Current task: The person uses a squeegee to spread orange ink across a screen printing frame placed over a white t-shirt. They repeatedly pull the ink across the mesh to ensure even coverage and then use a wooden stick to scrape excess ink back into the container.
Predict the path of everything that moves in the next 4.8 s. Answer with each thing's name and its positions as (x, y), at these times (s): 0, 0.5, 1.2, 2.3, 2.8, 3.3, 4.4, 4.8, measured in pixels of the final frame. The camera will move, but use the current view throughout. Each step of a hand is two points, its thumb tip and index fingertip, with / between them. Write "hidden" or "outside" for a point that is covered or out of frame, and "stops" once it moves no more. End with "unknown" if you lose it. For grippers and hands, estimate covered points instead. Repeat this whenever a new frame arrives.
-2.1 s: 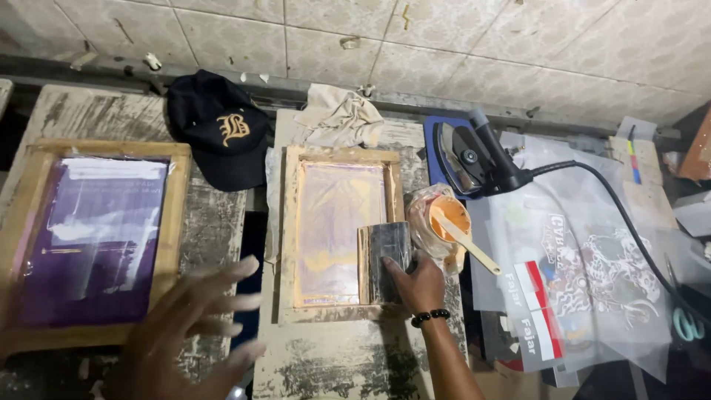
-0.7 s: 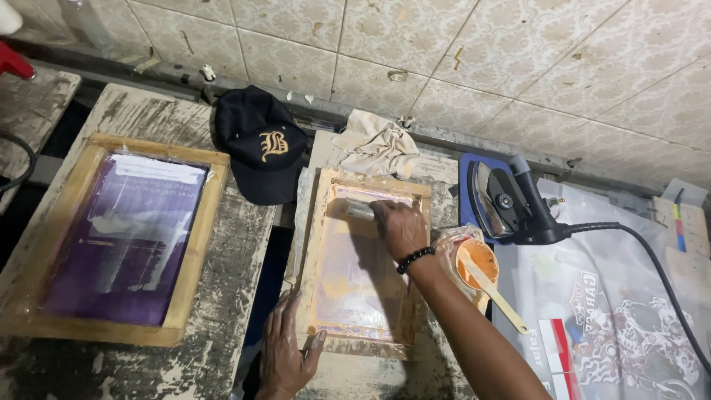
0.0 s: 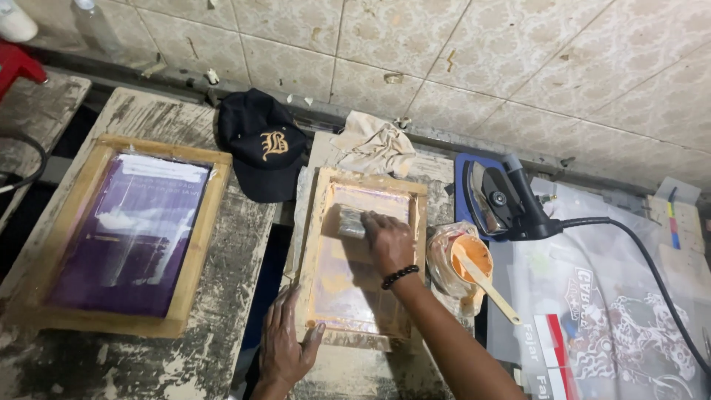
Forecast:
squeegee with dark metal handle: (360, 224) (356, 206) (351, 255) (390, 278) (418, 334) (420, 333) (421, 333) (412, 284)
left hand: (319, 324)/(299, 287) (322, 326)/(300, 287) (320, 326)/(299, 288) (316, 284)/(283, 255) (314, 297)/(299, 264) (315, 294)/(299, 265) (313, 287)/(298, 265) (306, 287)/(296, 267)
right hand: (367, 242)/(363, 221) (375, 208)/(371, 209) (360, 261)/(354, 243) (386, 285)/(390, 279) (422, 319)/(440, 318) (425, 320)/(440, 313) (424, 323)/(437, 321) (411, 278)/(410, 277)

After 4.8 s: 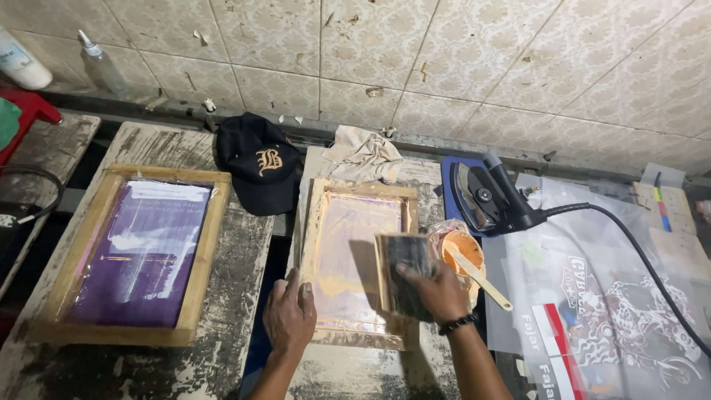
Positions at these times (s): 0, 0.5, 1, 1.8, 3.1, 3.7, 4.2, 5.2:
squeegee with dark metal handle: (404, 274) (349, 250) (348, 254) (348, 214) (346, 259) (355, 238) (344, 263) (351, 275)
right hand: (402, 268)/(403, 269) (358, 250)/(355, 239) (357, 250)/(352, 244) (364, 211)/(361, 214) (356, 254)/(357, 253) (374, 235)/(367, 240) (357, 257)/(355, 261) (354, 281)/(353, 268)

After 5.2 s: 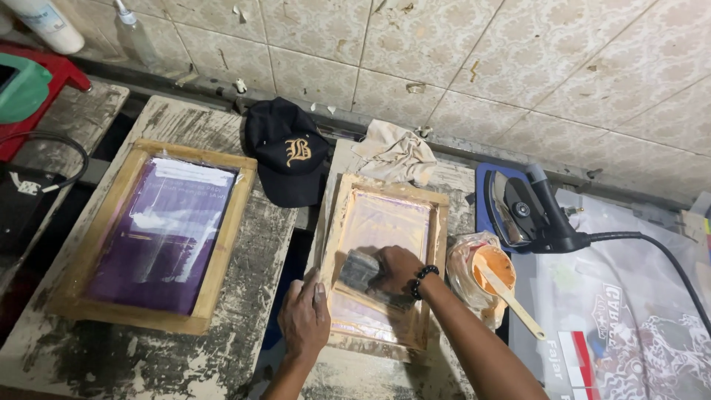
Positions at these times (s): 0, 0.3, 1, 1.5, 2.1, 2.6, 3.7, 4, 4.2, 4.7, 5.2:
squeegee with dark metal handle: (369, 278) (379, 235) (379, 278) (380, 253) (379, 200) (424, 260) (375, 280) (376, 283) stops
flat wooden stick: (511, 301) (511, 301) (511, 301) (511, 301) (511, 301) (511, 301) (516, 284) (495, 339) (455, 366) (446, 369) (439, 370)
left hand: (319, 285)/(316, 269) (319, 287)/(315, 269) (319, 286)/(316, 269) (321, 288)/(317, 270) (320, 291)/(317, 276) (341, 324)/(338, 304) (364, 261)/(338, 248) (362, 261)/(341, 249) (364, 261)/(343, 247) stops
right hand: (372, 284)/(372, 270) (384, 246)/(382, 228) (391, 288)/(389, 272) (390, 262)/(383, 240) (388, 208)/(395, 199) (429, 258)/(432, 254) (536, 307)/(530, 302) (528, 367)/(515, 354) (487, 384)/(475, 367) (475, 385)/(465, 372) (471, 386)/(463, 371)

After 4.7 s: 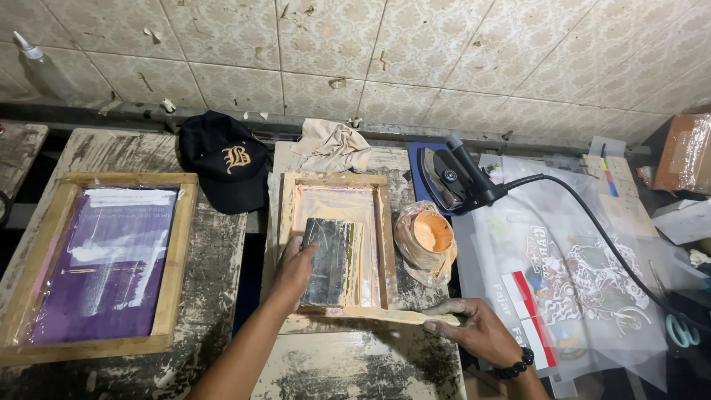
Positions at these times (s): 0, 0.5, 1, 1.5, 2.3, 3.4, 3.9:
squeegee with dark metal handle: (332, 263) (330, 266) (324, 268) (318, 272) (316, 280) (301, 295) (303, 295)
flat wooden stick: (400, 317) (396, 321) (389, 313) (382, 303) (383, 260) (334, 227) (356, 231)
left hand: (314, 243)/(296, 236) (311, 244)/(295, 235) (304, 245)/(288, 232) (298, 249)/(291, 235) (294, 258)/(292, 247) (281, 276)/(273, 267) (282, 275)/(280, 267)
right hand: (427, 325)/(420, 318) (426, 328)/(419, 319) (418, 322)/(413, 316) (412, 310)/(407, 306) (409, 271)/(404, 265) (358, 251)/(359, 256) (371, 276)/(364, 256)

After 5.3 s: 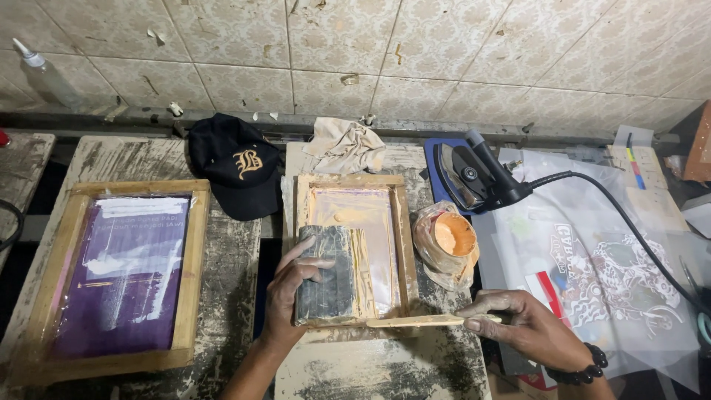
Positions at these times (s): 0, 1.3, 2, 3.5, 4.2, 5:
squeegee with dark metal handle: (332, 274) (335, 280) (336, 293) (312, 303) (315, 287) (312, 273)
flat wooden stick: (422, 321) (421, 312) (412, 271) (371, 237) (422, 289) (383, 308)
left hand: (330, 298)/(319, 284) (323, 292)/(322, 296) (319, 301)/(320, 304) (284, 308)/(294, 310) (307, 301)/(297, 295) (319, 294)/(300, 280)
right hand: (468, 324)/(452, 319) (462, 312)/(452, 318) (451, 275)/(441, 282) (393, 292)/(378, 261) (457, 317)/(442, 313) (411, 342)/(406, 333)

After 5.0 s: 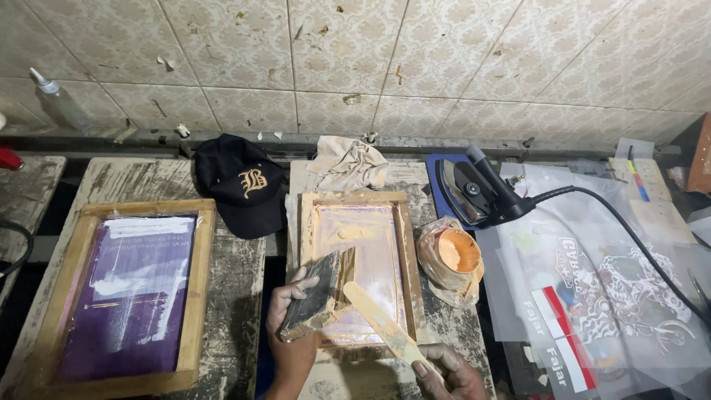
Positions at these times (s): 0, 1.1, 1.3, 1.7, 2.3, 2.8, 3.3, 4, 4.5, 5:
squeegee with dark metal handle: (318, 293) (315, 305) (313, 307) (300, 309) (292, 310) (295, 309) (299, 303) (307, 300) (308, 303) (305, 306)
flat wooden stick: (389, 328) (392, 300) (392, 295) (399, 276) (384, 251) (388, 254) (401, 287) (363, 326) (368, 317) (383, 300)
left hand: (325, 315)/(306, 301) (324, 312)/(301, 308) (321, 315)/(298, 310) (308, 315)/(283, 311) (290, 318)/(272, 317) (290, 317)/(274, 316) (306, 317)/(284, 307) (316, 312)/(296, 304) stops
right hand: (418, 363)/(413, 353) (414, 331)/(412, 330) (413, 324)/(410, 336) (415, 307)/(412, 299) (404, 281)/(401, 272) (393, 307)/(389, 282) (427, 332)/(416, 316) (397, 368)/(391, 343) (400, 361)/(398, 339) (411, 343)/(408, 320)

